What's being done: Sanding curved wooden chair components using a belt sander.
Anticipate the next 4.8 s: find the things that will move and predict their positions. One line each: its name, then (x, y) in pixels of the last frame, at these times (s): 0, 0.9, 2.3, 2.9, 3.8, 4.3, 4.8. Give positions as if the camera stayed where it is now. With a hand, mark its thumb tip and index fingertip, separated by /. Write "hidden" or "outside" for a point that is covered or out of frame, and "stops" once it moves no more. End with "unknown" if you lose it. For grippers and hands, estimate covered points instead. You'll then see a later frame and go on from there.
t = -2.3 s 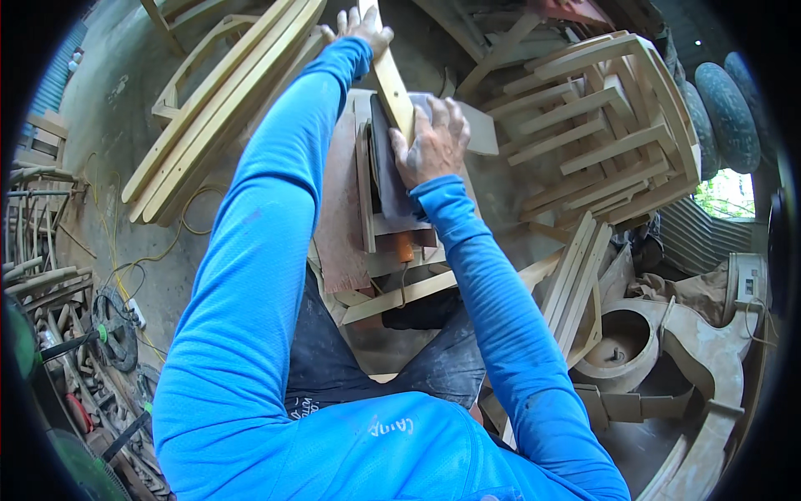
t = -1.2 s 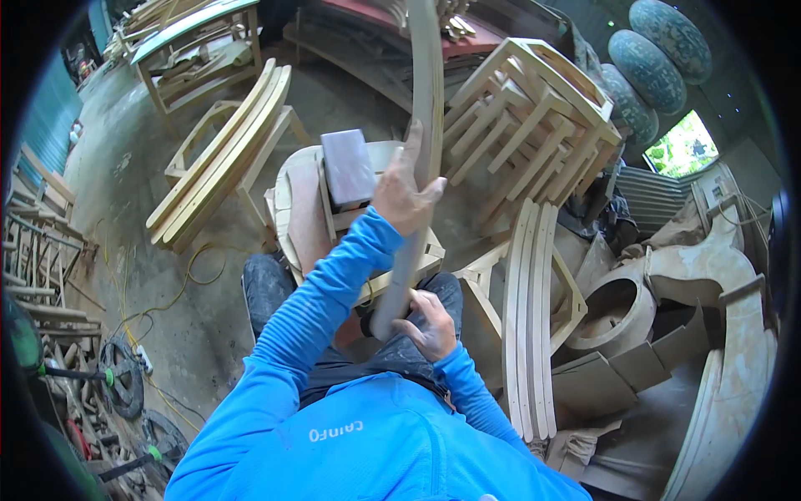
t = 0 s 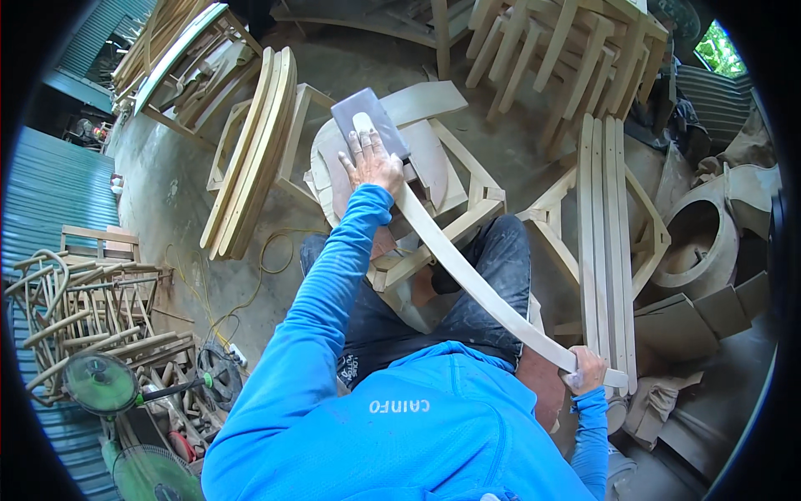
curved wooden chair rail: (469, 278) (437, 243) (416, 227) (394, 185) (356, 117) (333, 81) (323, 82)
left hand: (395, 155)/(370, 128) (359, 126)/(343, 102) (376, 150)/(356, 124) (369, 131)/(353, 106) (348, 83)/(336, 63) (324, 58)/(313, 42) (326, 65)/(306, 58)
right hand: (566, 363)/(572, 355) (546, 339)/(551, 324) (546, 360)/(544, 324) (487, 308)/(488, 267) (430, 225)/(428, 183) (372, 157)/(375, 125) (360, 131)/(366, 106)

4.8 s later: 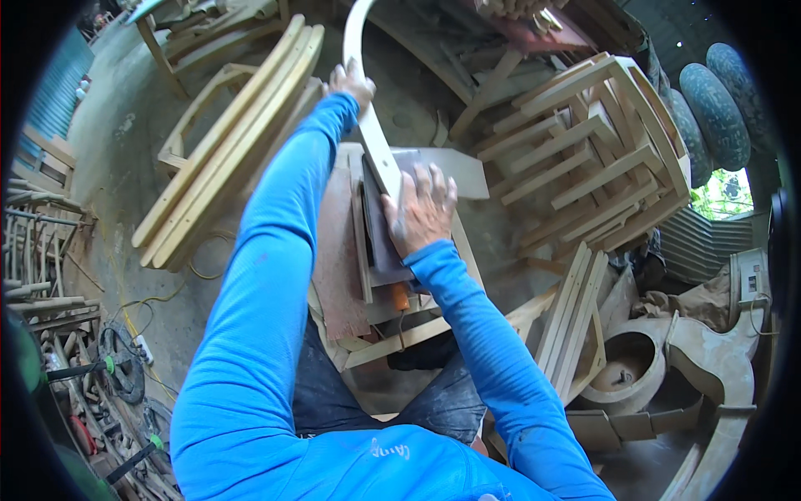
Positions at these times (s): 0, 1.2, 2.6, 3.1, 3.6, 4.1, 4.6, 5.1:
curved wooden chair rail: (364, 106) (395, 174) (393, 205) (421, 302) (382, 161) (363, 102) (385, 185) (429, 377)
left hand: (371, 81)/(351, 59) (400, 172)/(384, 136) (407, 198)/(380, 157) (419, 256)/(400, 211) (380, 104)/(367, 72) (360, 69)/(348, 43) (372, 122)/(359, 89) (403, 238)/(386, 194)
right hand: (390, 200)/(411, 174) (422, 329)/(441, 300) (442, 335)/(460, 305) (470, 438)/(486, 413) (431, 319)/(448, 287) (388, 201)/(408, 175) (447, 344)/(465, 314) (504, 471)/(509, 460)

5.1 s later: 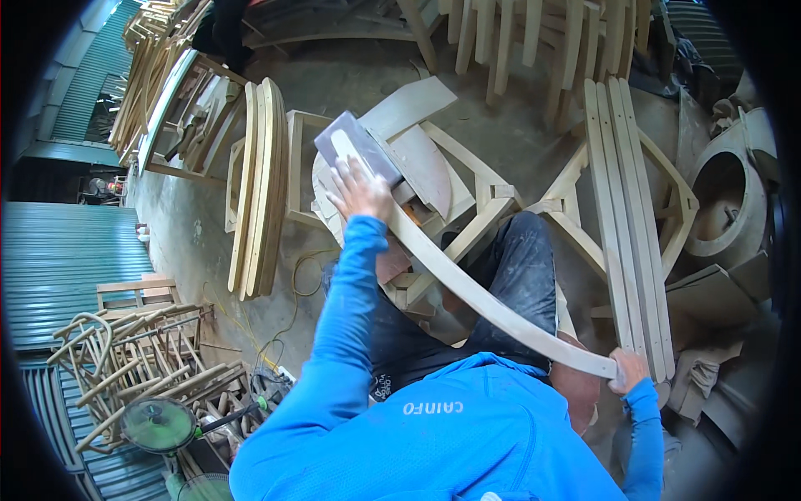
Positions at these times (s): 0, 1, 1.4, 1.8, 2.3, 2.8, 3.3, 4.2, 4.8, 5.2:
curved wooden chair rail: (458, 282) (409, 230) (419, 237) (397, 219) (369, 191) (320, 127) (309, 108) (379, 176) (406, 204) (411, 227)
left hand: (376, 177)/(344, 156) (323, 130)/(300, 119) (373, 172)/(342, 154) (346, 140)/(322, 126) (347, 147)/(320, 129) (309, 93)/(300, 83) (304, 84)/(285, 78) (422, 192)/(380, 174) (399, 215)/(404, 190) (388, 209)/(391, 198)
right hand: (612, 374)/(613, 358) (569, 329)/(565, 297) (564, 351)/(560, 316) (529, 335)/(527, 296) (473, 292)/(471, 256) (384, 206)/(383, 175) (338, 145)/(341, 118) (492, 286)/(493, 253) (519, 354)/(512, 331) (517, 342)/(500, 327)

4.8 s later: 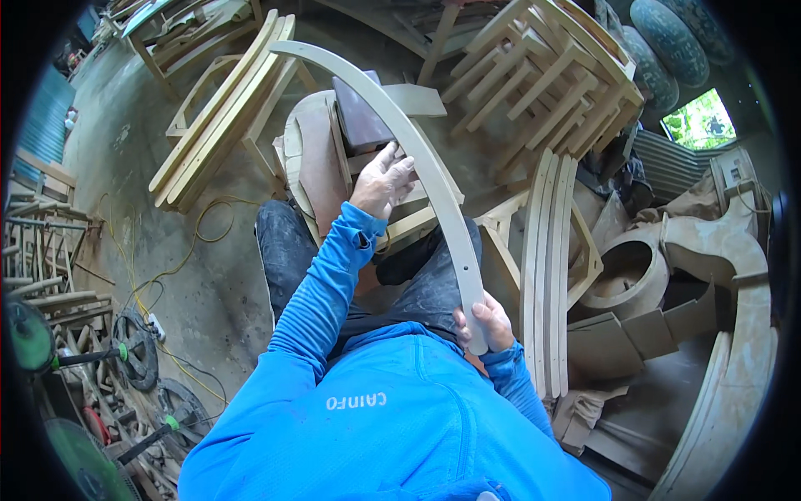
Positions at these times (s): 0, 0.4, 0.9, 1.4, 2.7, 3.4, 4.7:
curved wooden chair rail: (419, 150) (411, 171) (411, 124) (418, 162) (496, 163) (449, 165) (502, 213)
left hand: (406, 158)/(409, 145) (390, 153)/(390, 149) (454, 195)/(445, 180) (414, 131)/(418, 140) (435, 105)/(438, 115) (430, 122)/(425, 125) (455, 213)/(461, 183)
right hand: (476, 306)/(463, 292) (478, 293)/(455, 284) (465, 304)/(467, 289) (496, 307)/(507, 292) (599, 345)/(612, 318) (494, 309)/(508, 296) (621, 296)/(629, 280)

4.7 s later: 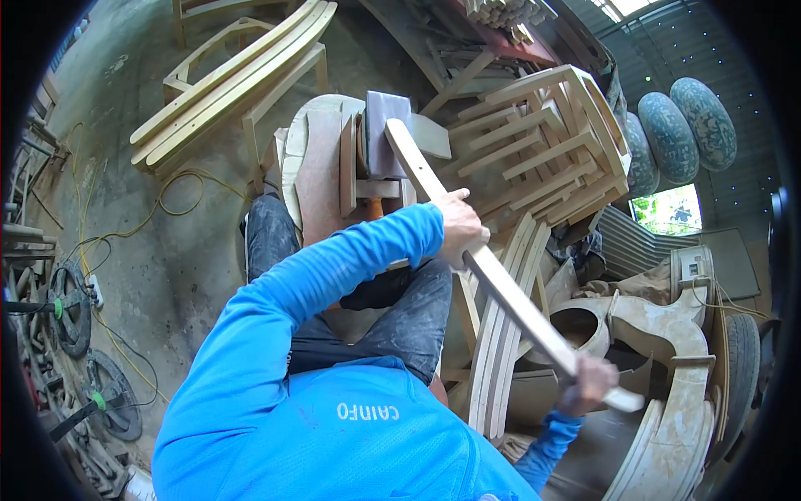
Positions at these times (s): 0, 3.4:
curved wooden chair rail: (497, 278) (508, 57)
left hand: (456, 269)/(467, 242) (464, 106)/(448, 93)

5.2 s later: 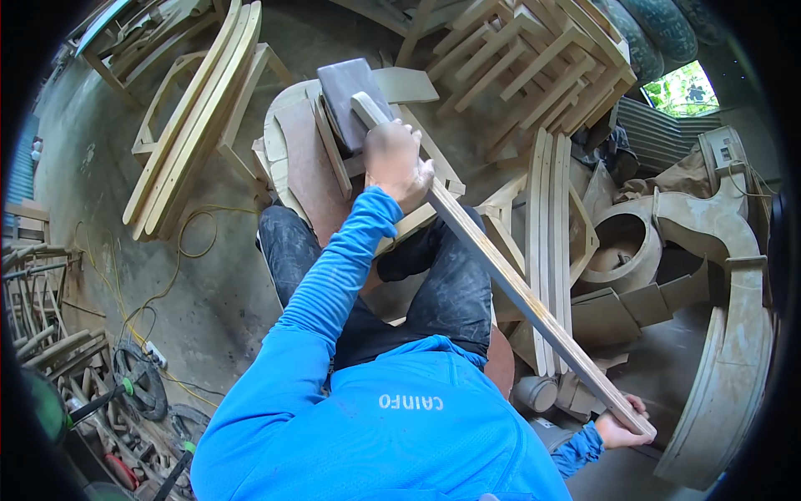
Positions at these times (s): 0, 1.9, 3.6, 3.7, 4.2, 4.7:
curved wooden chair rail: (494, 264) (356, 125) (490, 220) (475, 216) (464, 225) (434, 193)
left hand: (430, 164)/(417, 133) (344, 20)/outside (391, 105)/(364, 77) (381, 95)/(358, 65) (395, 115)/(373, 80) (392, 114)/(371, 82)
right hand: (648, 437)/(647, 412) (478, 306)/(487, 283) (681, 416)/(688, 397) (640, 414)/(647, 393) (593, 412)/(601, 390) (566, 390)/(573, 369)

